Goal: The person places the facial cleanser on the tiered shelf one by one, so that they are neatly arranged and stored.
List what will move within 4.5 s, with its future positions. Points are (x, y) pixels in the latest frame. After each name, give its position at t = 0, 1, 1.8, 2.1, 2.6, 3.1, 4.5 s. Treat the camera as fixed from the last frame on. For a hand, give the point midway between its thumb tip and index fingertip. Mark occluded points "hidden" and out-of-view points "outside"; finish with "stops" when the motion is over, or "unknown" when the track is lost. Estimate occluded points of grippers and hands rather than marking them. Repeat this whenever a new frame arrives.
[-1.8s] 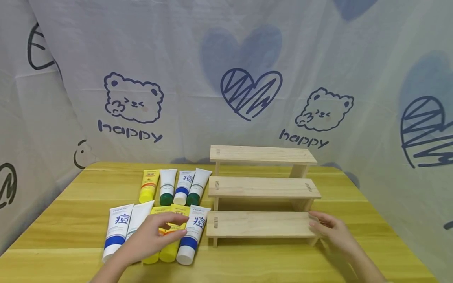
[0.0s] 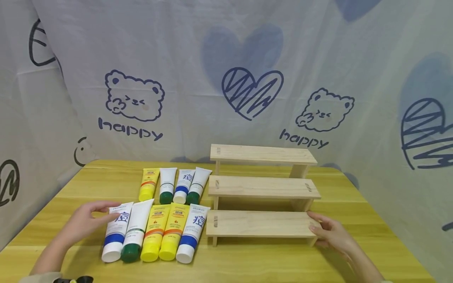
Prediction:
white cleanser tube with blue band: (116, 231) (116, 231) (116, 231) (116, 231) (114, 233) (113, 232) (121, 211)
left hand: (126, 206) (123, 211) (122, 209) (123, 208) (126, 209) (126, 209) (127, 190)

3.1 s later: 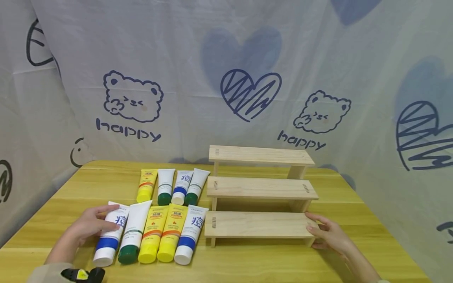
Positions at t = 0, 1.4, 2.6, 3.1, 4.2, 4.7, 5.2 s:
white cleanser tube with blue band: (111, 233) (118, 212) (176, 193) (200, 181) (241, 148) (253, 129) (258, 131)
left hand: (124, 211) (125, 191) (178, 175) (202, 168) (241, 139) (253, 127) (259, 131)

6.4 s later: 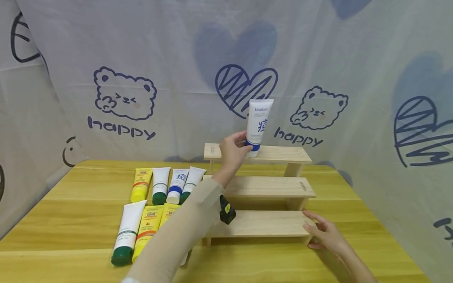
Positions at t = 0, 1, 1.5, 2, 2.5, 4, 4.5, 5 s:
white cleanser tube with blue band: (257, 127) (287, 125) (294, 127) stops
left hand: (248, 139) (271, 144) (278, 145) (276, 142) (265, 144) (210, 176) (183, 186) (155, 196)

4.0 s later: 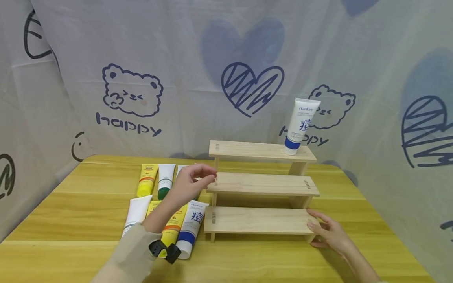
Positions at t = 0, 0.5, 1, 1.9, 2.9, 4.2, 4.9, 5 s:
white cleanser tube with green cap: (135, 216) (135, 216) (135, 216) (135, 216) (133, 227) (130, 226) (138, 213) (141, 210)
left hand: (215, 173) (188, 182) (161, 192) (143, 205) (143, 209) (145, 212) (151, 198) (153, 196)

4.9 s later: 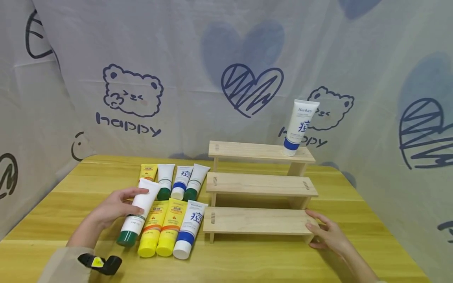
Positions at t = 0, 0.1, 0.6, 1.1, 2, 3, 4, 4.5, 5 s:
white cleanser tube with green cap: (139, 212) (141, 209) (156, 199) (180, 186) (226, 155) (251, 127) (254, 123) (253, 124) (256, 123)
left hand: (150, 198) (152, 195) (163, 185) (185, 174) (227, 147) (252, 125) (253, 125) (246, 124) (247, 139)

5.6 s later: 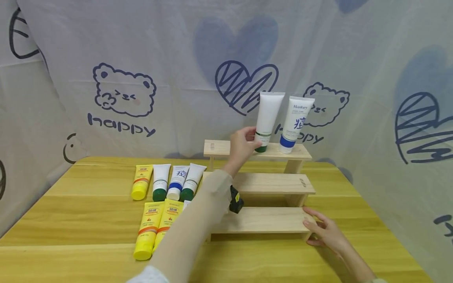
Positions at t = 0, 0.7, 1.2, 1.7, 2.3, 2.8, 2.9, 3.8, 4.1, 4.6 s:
left hand: (257, 136) (251, 135) (245, 141) (233, 148) (218, 162) (194, 175) (190, 177) (154, 204) (155, 210) (155, 210)

